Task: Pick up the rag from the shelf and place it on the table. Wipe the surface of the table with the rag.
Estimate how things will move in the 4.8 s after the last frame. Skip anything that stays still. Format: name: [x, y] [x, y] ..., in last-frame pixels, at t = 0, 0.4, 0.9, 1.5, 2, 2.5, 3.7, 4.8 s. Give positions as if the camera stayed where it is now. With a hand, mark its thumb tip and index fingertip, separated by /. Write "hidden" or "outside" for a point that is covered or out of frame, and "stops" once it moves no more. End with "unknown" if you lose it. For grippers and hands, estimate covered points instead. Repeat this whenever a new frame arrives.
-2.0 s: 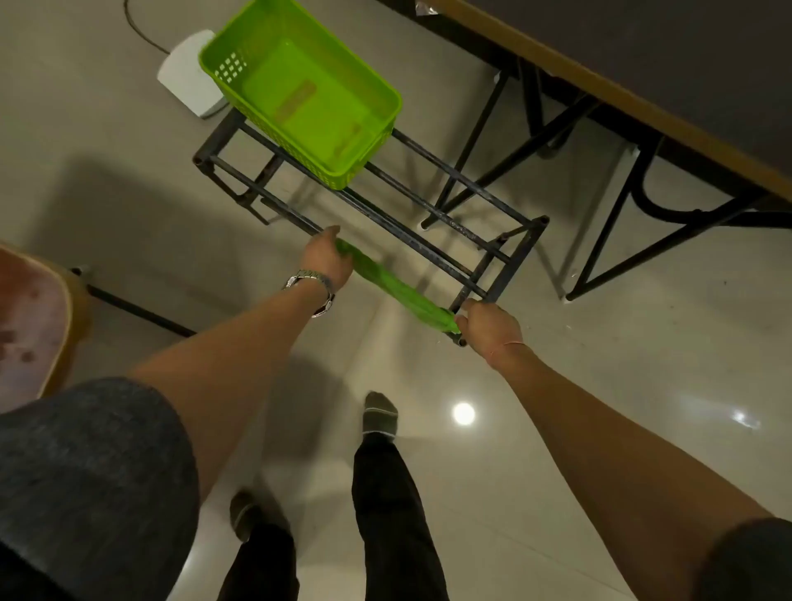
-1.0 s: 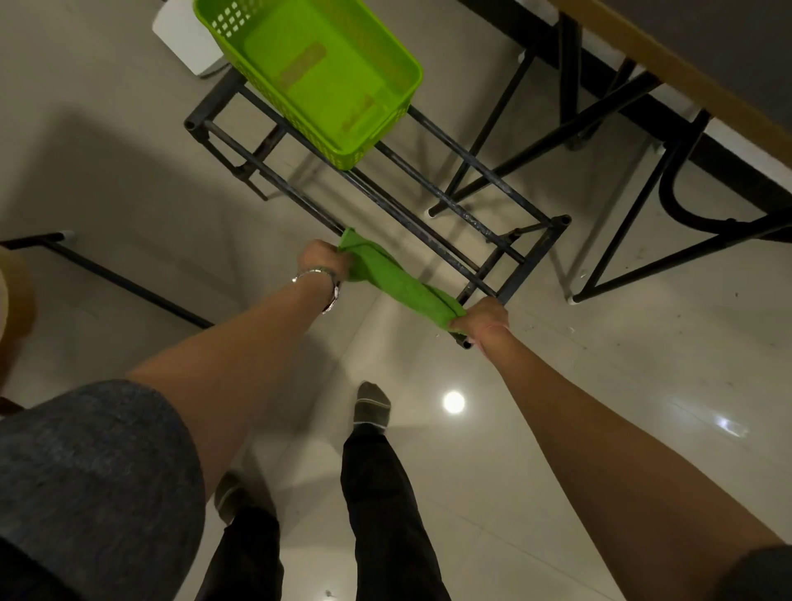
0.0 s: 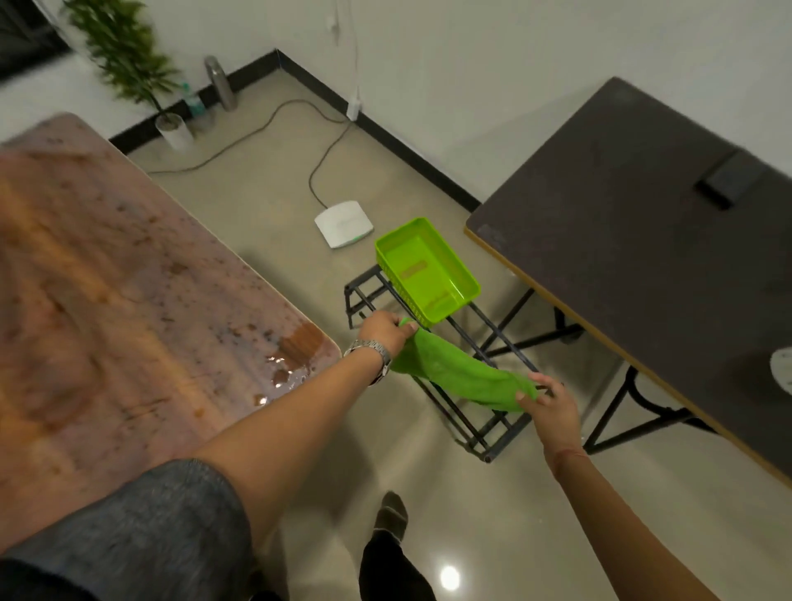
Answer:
green rag: [460, 371] [390, 291] [147, 211] [209, 343] [208, 353] [234, 370] [208, 336] [203, 418]
left hand: [414, 323]/[396, 336] [311, 231]/[295, 242] outside [148, 406]/[129, 443] [211, 377]/[194, 337] [235, 403]/[226, 365] [196, 354]/[194, 319] [192, 464]/[197, 423]
right hand: [518, 401]/[526, 381] [486, 313]/[481, 291] [277, 198]/[272, 183] [343, 332]/[334, 332] [232, 363]/[226, 319] [242, 396]/[243, 350] [210, 347]/[216, 302] [197, 445]/[221, 393]

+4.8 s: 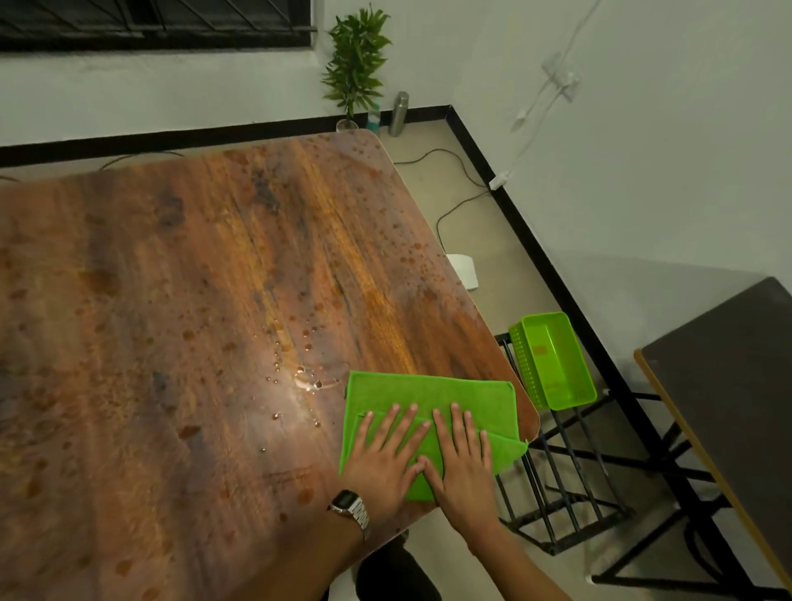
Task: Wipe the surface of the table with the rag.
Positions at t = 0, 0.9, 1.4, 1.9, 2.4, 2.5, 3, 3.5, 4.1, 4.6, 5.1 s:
green rag: [428, 430] [406, 285] [373, 217] [353, 177] [338, 148] [338, 149] [344, 167] [364, 225] [351, 339] [305, 403] [283, 295]
left hand: [419, 467]/[417, 430] [403, 293]/[400, 269] [372, 224]/[374, 201] [354, 184]/[354, 162] [340, 155]/[338, 133] [340, 154]/[338, 133] [348, 176]/[344, 154] [351, 241]/[349, 214] [331, 367]/[329, 332] [286, 438]/[282, 403] [188, 353]/[163, 333]
right hand: [423, 452]/[440, 413] [406, 292]/[416, 264] [380, 225]/[387, 198] [361, 185]/[365, 161] [349, 150]/[347, 131] [348, 150]/[347, 131] [357, 172]/[356, 151] [362, 238]/[364, 211] [341, 361]/[348, 325] [292, 424]/[296, 378] [270, 296]/[273, 261]

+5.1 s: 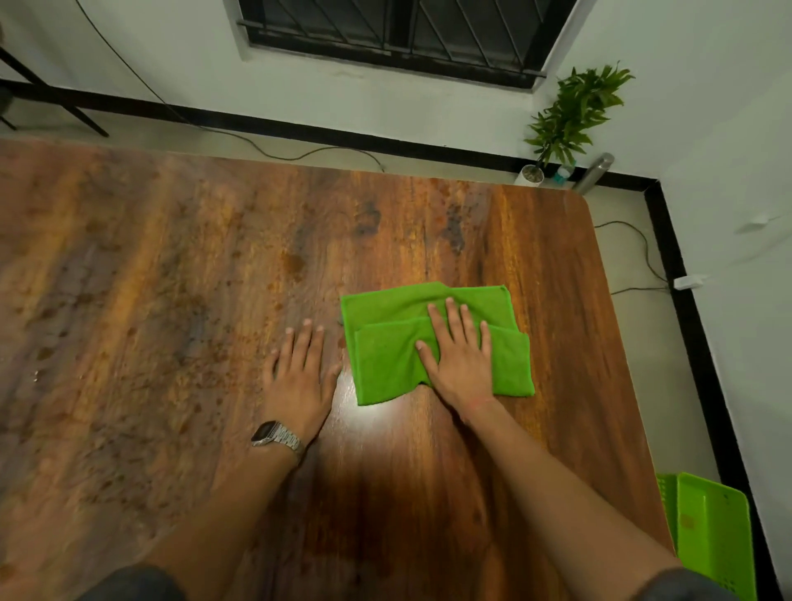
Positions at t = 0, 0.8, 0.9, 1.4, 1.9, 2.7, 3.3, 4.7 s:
green rag: [434, 342] [536, 229] [538, 224] [452, 209] [406, 294] [479, 513] outside [53, 593]
left hand: [335, 366]/[321, 335] [332, 365]/[316, 330] [331, 367]/[315, 331] [333, 368]/[315, 330] [333, 366]/[316, 331] [333, 367]/[318, 333] [334, 368]/[320, 332] outside
right hand: [423, 339]/[438, 304] [522, 227]/[542, 211] [525, 218]/[547, 205] [426, 200]/[445, 181] [396, 316]/[394, 281] [461, 551]/[466, 499] outside outside

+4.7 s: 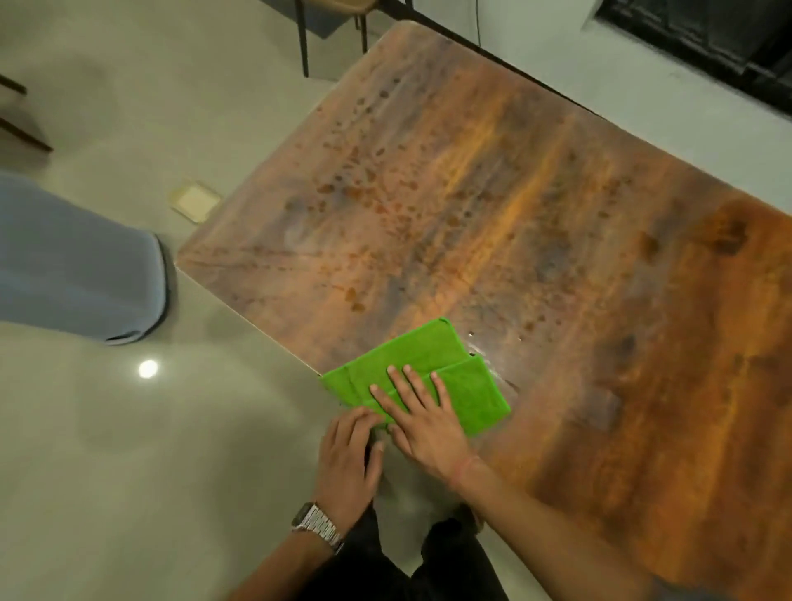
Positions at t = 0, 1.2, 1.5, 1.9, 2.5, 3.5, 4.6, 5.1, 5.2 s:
green rag: [418, 380] [560, 431] [620, 404] [671, 334] [717, 235] [589, 306] [674, 206] [594, 136] [557, 118]
left hand: [378, 443]/[380, 421] [525, 496]/[548, 454] [594, 447]/[600, 410] [633, 349]/[644, 322] [593, 227]/[591, 203] [585, 205]/[589, 187] [560, 184]/[560, 170] [447, 136]/[457, 121] [416, 126]/[419, 108]
right hand: [393, 427]/[382, 386] [561, 461]/[563, 419] [617, 417]/[628, 384] [661, 337]/[677, 313] [711, 225]/[735, 204] [549, 325]/[561, 298] [664, 194]/[687, 176] [574, 122]/[592, 104] [543, 106]/[559, 86]

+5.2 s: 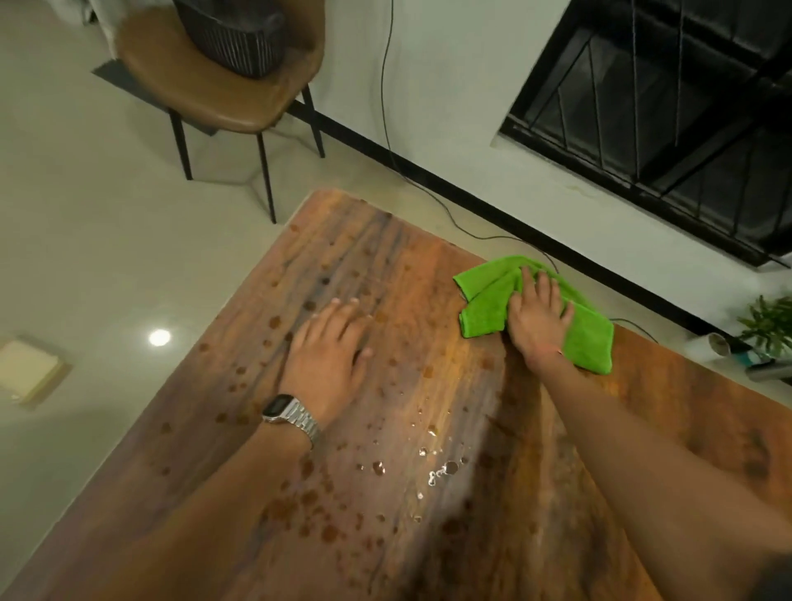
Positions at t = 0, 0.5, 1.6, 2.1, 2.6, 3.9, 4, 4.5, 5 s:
green rag: [535, 309] [396, 251] [580, 344] [535, 498] outside outside outside outside outside
left hand: [362, 351]/[364, 322] [351, 357]/[349, 325] [353, 352]/[342, 318] [360, 350]/[362, 331] outside/[475, 565] outside outside outside outside
right hand: [517, 295]/[528, 268] [375, 239]/[383, 207] [579, 360]/[583, 328] [502, 560]/[500, 503] outside outside outside outside outside

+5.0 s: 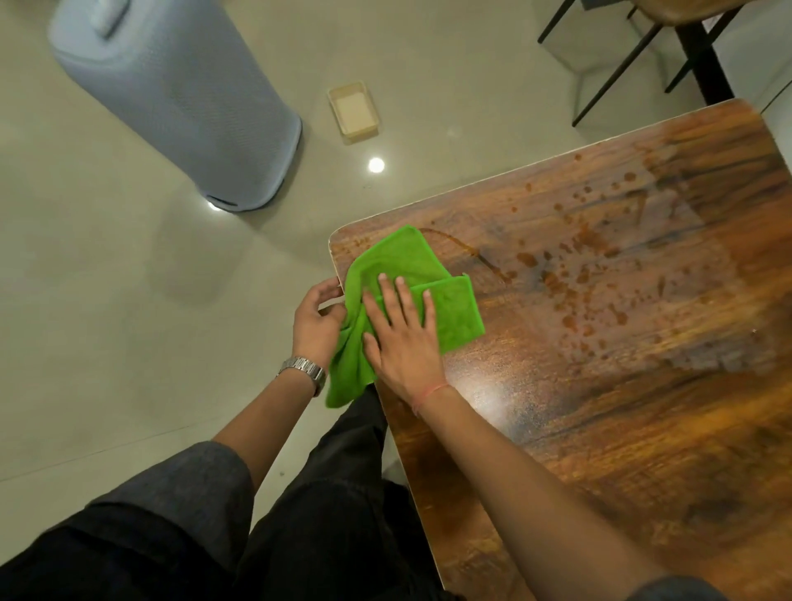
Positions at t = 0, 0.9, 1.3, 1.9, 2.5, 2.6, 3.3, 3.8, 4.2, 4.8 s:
green rag: [398, 307] [401, 280] [408, 234] [534, 211] [683, 212] [688, 200] [766, 156] [693, 123] [559, 165] [374, 223]
left hand: [338, 306]/[338, 283] [383, 340]/[371, 302] [386, 261]/[379, 226] [553, 245]/[556, 208] [685, 236]/[709, 212] [692, 214]/[715, 192] [775, 123]/[747, 124] [662, 125]/[629, 141] [530, 167]/[506, 183] [355, 220]/[348, 240]
right hand: [371, 336]/[371, 292] [387, 308]/[380, 270] [399, 244]/[397, 210] [563, 233]/[577, 200] [718, 272]/[756, 255] [754, 319]/outside [766, 455]/outside [761, 455]/outside [762, 449]/outside [737, 455]/[765, 455]

